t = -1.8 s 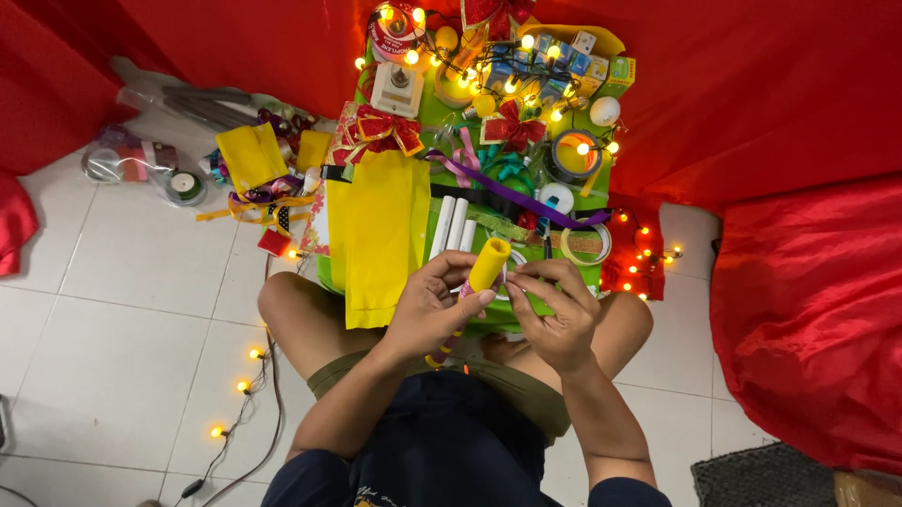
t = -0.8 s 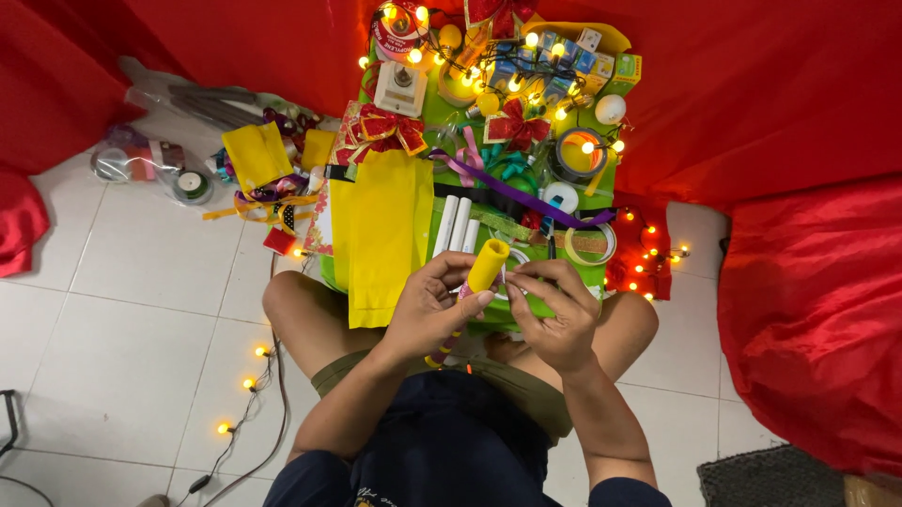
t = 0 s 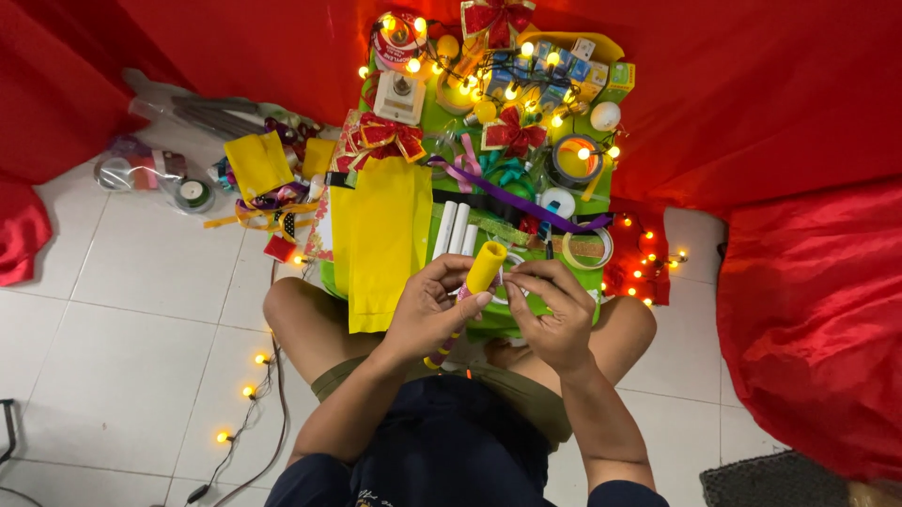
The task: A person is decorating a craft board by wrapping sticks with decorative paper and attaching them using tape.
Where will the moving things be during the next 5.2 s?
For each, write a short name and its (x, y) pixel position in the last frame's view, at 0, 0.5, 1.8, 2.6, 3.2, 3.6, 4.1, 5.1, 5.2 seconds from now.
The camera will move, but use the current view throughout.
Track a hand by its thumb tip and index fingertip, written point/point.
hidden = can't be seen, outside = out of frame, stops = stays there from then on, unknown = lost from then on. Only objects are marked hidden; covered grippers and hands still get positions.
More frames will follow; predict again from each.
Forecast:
yellow tube wrapped in pink glitter ribbon: (467, 300) (488, 273) (510, 266) (512, 266) (509, 267) (509, 271) (442, 304) (445, 288) (452, 277)
small white tape backing strip: hidden hidden hidden hidden (560, 248) (572, 246) (616, 240) hidden hidden
left hand: (487, 300)/(483, 267) (511, 278)/(506, 239) (543, 278)/(537, 230) (542, 276)/(536, 230) (539, 275)/(535, 228) (537, 277)/(535, 233) (458, 293)/(455, 265) (449, 263)/(440, 243) (455, 261)/(445, 242)
right hand: (509, 277)/(501, 273) (536, 277)/(536, 274) (563, 256)/(552, 253) (562, 246)/(559, 254) (560, 253)/(562, 257) (583, 242)/(582, 246) (617, 258)/(618, 255) (474, 343)/(489, 300) (447, 346)/(466, 299)

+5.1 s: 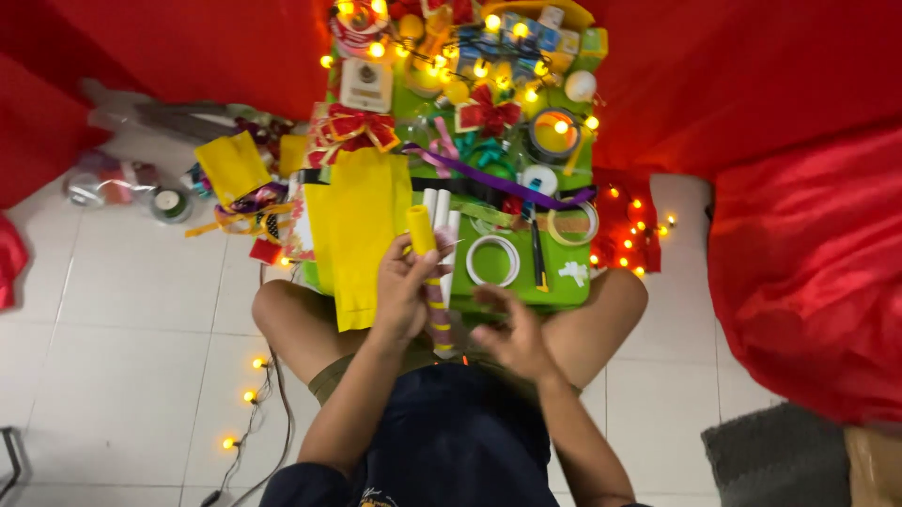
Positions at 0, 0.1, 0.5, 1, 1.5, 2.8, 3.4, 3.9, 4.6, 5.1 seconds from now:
yellow tube wrapped in pink glitter ribbon: (431, 280) (437, 267) (446, 273) (450, 294) (455, 304) (457, 309) (463, 285) (487, 284) (507, 274) (484, 258)
left hand: (433, 254)/(422, 235) (439, 252)/(427, 232) (428, 268)/(425, 236) (434, 292)/(434, 253) (438, 313)/(446, 272) (437, 324)/(456, 260) (454, 267)/(451, 236) (476, 256)/(481, 239) (477, 241)/(491, 236) (443, 238)/(445, 225)
right hand: (468, 332)/(479, 287) (440, 337)/(455, 288) (468, 322)/(461, 296) (486, 334)/(466, 309) (494, 344)/(473, 320) (502, 352)/(485, 328) (483, 331)/(487, 300) (499, 328)/(504, 303) (527, 317)/(527, 290) (570, 269)/(528, 252)

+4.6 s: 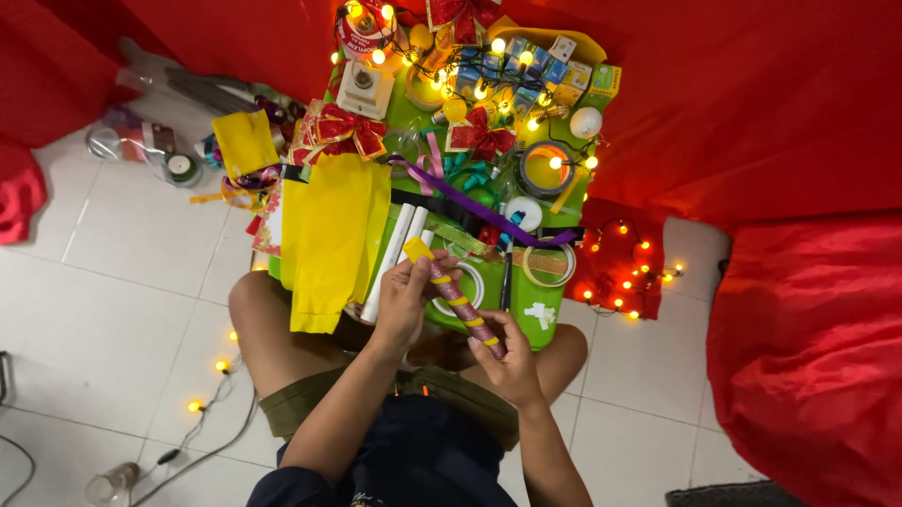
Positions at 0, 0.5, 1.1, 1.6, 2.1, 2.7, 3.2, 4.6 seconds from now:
yellow tube wrapped in pink glitter ribbon: (452, 296) (431, 275) (407, 253) (367, 258) (380, 271) (400, 278) (396, 283) (376, 271)
left hand: (423, 258)/(443, 254) (389, 250)/(398, 237) (353, 219)/(375, 209) (307, 230)/(331, 219) (331, 231)/(362, 228) (358, 232)/(385, 230) (360, 235)/(386, 233) (334, 232)/(361, 228)
right hand: (467, 342)/(474, 315) (515, 300)/(482, 276) (471, 313)/(476, 278) (427, 317)/(436, 287) (446, 332)/(435, 310) (446, 340)/(452, 321) (438, 349)/(443, 331) (426, 330)/(438, 304)

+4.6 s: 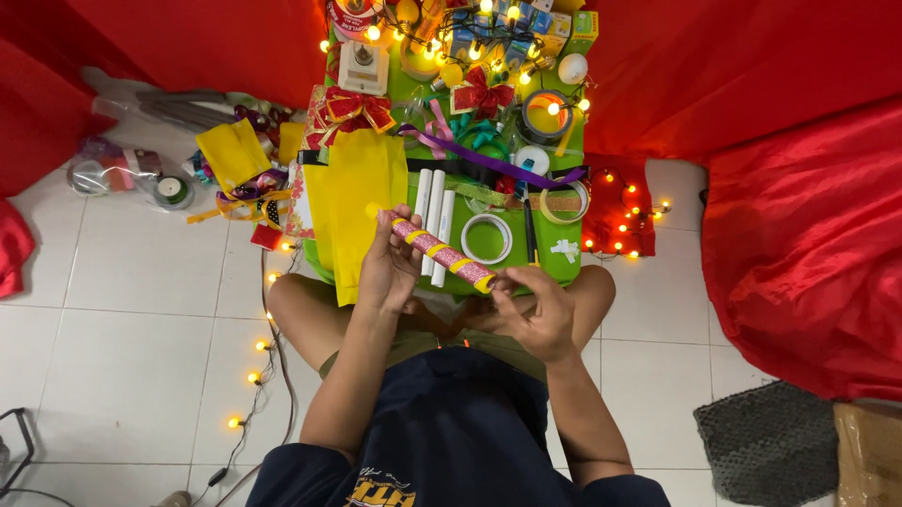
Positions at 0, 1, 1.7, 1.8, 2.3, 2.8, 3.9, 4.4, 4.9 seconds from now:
yellow tube wrapped in pink glitter ribbon: (431, 246) (421, 255) (442, 273) (458, 282) (466, 277) (448, 252) (501, 293) (506, 275) (495, 269)
left hand: (377, 217)/(400, 210) (360, 243)/(366, 214) (408, 260)/(425, 234) (432, 255)/(458, 234) (443, 238)/(471, 227) (410, 225)/(415, 213) (474, 305)/(487, 280) (470, 348)/(465, 297) (318, 478)/(382, 424)
right hand: (495, 293)/(507, 266) (507, 310)/(514, 269) (516, 324)/(498, 274) (521, 321)/(478, 295) (484, 320)/(464, 303) (510, 289)/(482, 264) (488, 307)/(494, 283) (509, 278)/(511, 259) (503, 266)/(503, 247)

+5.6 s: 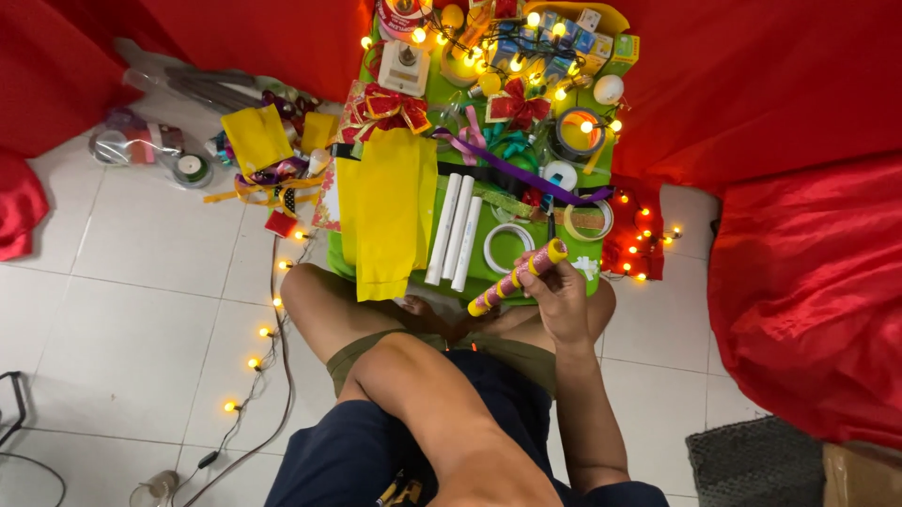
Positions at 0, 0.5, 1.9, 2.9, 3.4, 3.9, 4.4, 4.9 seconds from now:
yellow tube wrapped in pink glitter ribbon: (517, 277) (534, 277) (543, 251) (452, 246) (432, 232) (438, 224) (435, 221) (429, 225)
left hand: (409, 493)/(448, 435) (484, 289)/(468, 265) (515, 294)/(538, 293) (456, 296)/(464, 277) (447, 278)/(453, 265) (453, 267)/(457, 256) (450, 265)/(454, 253) (445, 267)/(450, 255)
right hand: (524, 275)/(527, 256) (556, 264)/(563, 229) (599, 231)/(570, 189) (501, 213)/(497, 194) (534, 168)/(534, 164) (518, 132)/(516, 125) (516, 134)/(517, 131) (517, 141)/(519, 137)

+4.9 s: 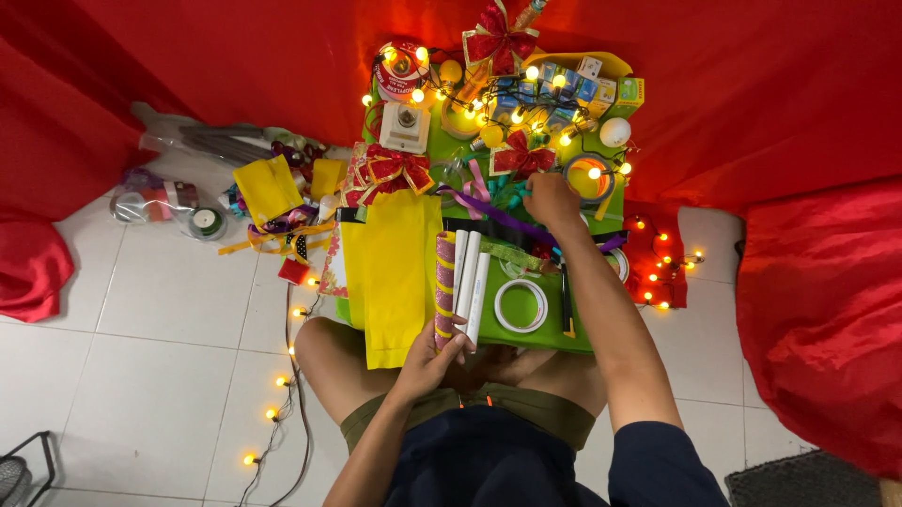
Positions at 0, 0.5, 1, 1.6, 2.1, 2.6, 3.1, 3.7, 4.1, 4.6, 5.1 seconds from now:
yellow tube wrapped in pink glitter ribbon: (444, 294) (440, 301) (466, 331) (434, 314) (476, 339) (500, 367) (499, 367) (495, 368) (497, 369) (497, 337) (496, 346)
teal bulb socket with wires: (524, 192) (553, 228) (513, 349) (501, 356) (591, 325) (584, 348) (577, 359) (546, 360) (544, 355) (533, 275) (530, 286)
left hand: (461, 338)/(465, 325) (459, 344)/(463, 334) (501, 371)/(496, 344) (473, 349)/(471, 355) (489, 371)/(486, 362) (502, 390)/(497, 385) (501, 392)/(495, 386) (498, 392)/(491, 389) (500, 393)/(493, 391) (500, 379)/(497, 375) (496, 385)/(497, 381)
right hand: (531, 197)/(533, 192) (554, 241)/(559, 224) (515, 361)/(512, 347) (502, 364)/(497, 349) (590, 331)/(599, 316) (580, 354)/(595, 345) (571, 366)/(580, 353) (551, 366)/(541, 349) (554, 368)/(555, 322) (523, 316)/(547, 256) (516, 327)/(526, 274)

